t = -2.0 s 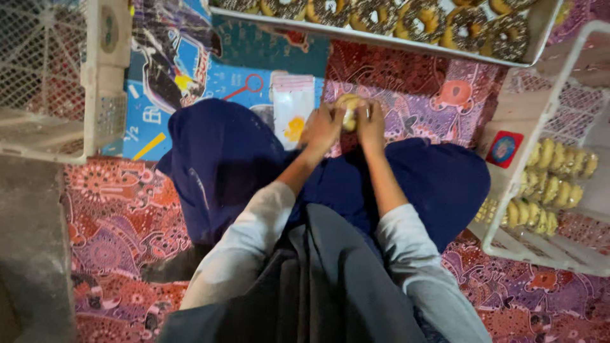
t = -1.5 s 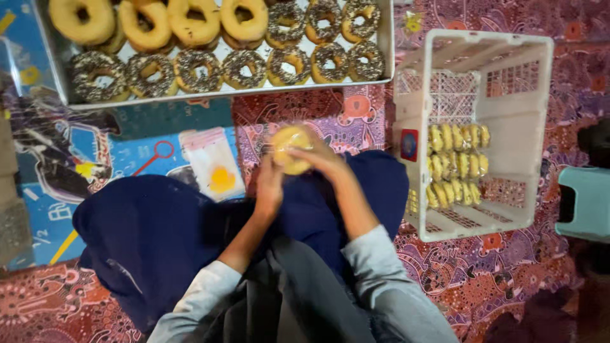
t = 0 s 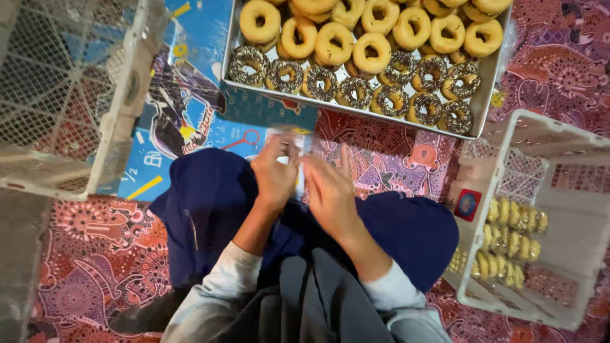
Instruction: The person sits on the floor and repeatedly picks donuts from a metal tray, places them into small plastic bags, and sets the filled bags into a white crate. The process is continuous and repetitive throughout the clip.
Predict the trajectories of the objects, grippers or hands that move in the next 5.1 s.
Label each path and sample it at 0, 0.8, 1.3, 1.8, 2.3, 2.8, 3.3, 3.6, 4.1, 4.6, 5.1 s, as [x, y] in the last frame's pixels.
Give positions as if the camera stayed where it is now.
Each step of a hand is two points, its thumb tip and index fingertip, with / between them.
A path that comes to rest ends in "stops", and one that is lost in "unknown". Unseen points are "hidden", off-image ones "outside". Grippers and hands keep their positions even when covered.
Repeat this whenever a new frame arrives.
chocolate sprinkle donut: [372, 52] [361, 58] [293, 153] [281, 152] [220, 222] [225, 221] [230, 219] [234, 218] [214, 222] [193, 226] [203, 241]
clear plastic bag with yellow logo: [291, 148] [262, 127] [277, 133] [283, 152] [232, 208] [238, 209] [228, 217] [243, 210] [222, 213] [201, 216] [213, 236]
left hand: [296, 146]/[291, 131] [233, 112]/[251, 115] [235, 119]/[256, 111] [307, 206]/[296, 172] [213, 211]/[215, 208] [225, 210]/[227, 204] [223, 207]/[221, 199] [227, 214]/[227, 208] [235, 212]/[237, 205] [202, 225]/[188, 211] [198, 229]/[196, 219]
right hand: [307, 168]/[304, 148] [346, 65]/[382, 34] [299, 170]/[309, 146] [304, 173]/[302, 146] [235, 225]/[235, 223] [238, 202]/[225, 187] [236, 214]/[224, 199] [264, 175]/[254, 150] [248, 199]/[233, 182] [240, 214]/[230, 201] [242, 202]/[241, 204]

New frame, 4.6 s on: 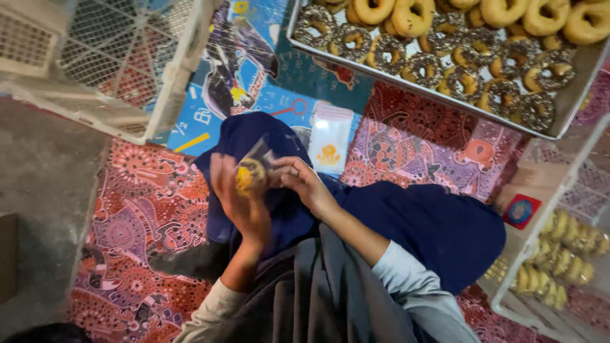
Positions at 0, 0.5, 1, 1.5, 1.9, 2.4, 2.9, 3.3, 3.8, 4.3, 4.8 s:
chocolate sprinkle donut: [251, 177] [252, 195] [240, 196] [229, 196] [257, 175] [266, 162] [376, 150] [383, 149] stops
clear plastic bag with yellow logo: [254, 170] [259, 193] [250, 219] [229, 196] [255, 167] [268, 161] [376, 150] [383, 149] stops
chocolate sprinkle donut: [413, 13] [413, 13] [413, 13] [413, 13] [413, 13] [413, 13] [413, 13] [413, 13] [413, 13] [429, 7] [441, 13]
clear plastic bag with yellow logo: [330, 139] [330, 139] [330, 139] [330, 139] [330, 139] [330, 139] [330, 139] [353, 125] [388, 88] [319, 88] [314, 84]
left hand: [253, 179]/[241, 163] [243, 184]/[242, 174] [255, 185]/[242, 197] [210, 159]/[224, 180] [215, 154]/[238, 155] [241, 164]/[243, 176] [336, 141]/[341, 124] [354, 135]/[351, 127] [373, 137]/[377, 128] [293, 71]/[297, 71] [288, 68]/[304, 72]
right hand: [288, 176]/[278, 161] [289, 164]/[288, 166] [316, 177]/[315, 160] [277, 214]/[271, 185] [272, 157]/[266, 155] [287, 168]/[289, 170] [395, 141]/[391, 139] [354, 132]/[354, 129] [371, 134]/[381, 108] [406, 13]/[446, 9] [427, 27]/[456, 4]

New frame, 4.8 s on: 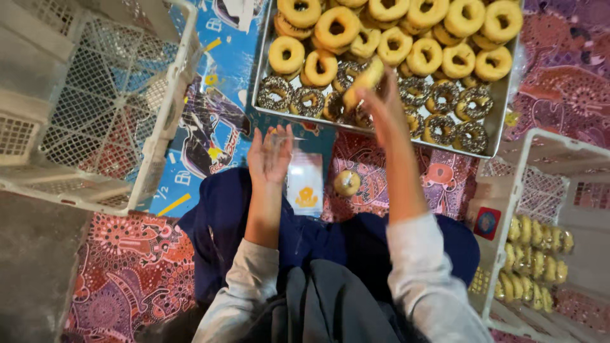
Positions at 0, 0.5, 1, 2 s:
chocolate sprinkle donut: [363, 83] [309, 173] [317, 169] hidden
clear plastic bag with yellow logo: [276, 143] [292, 149] [311, 168] [250, 236]
left hand: [254, 129]/[268, 131] [258, 138]/[280, 119] [333, 195]/[334, 197] [247, 226]/[251, 222]
right hand: [358, 91]/[379, 70] [310, 185]/[320, 154] [322, 182]/[326, 151] [254, 234]/[241, 221]

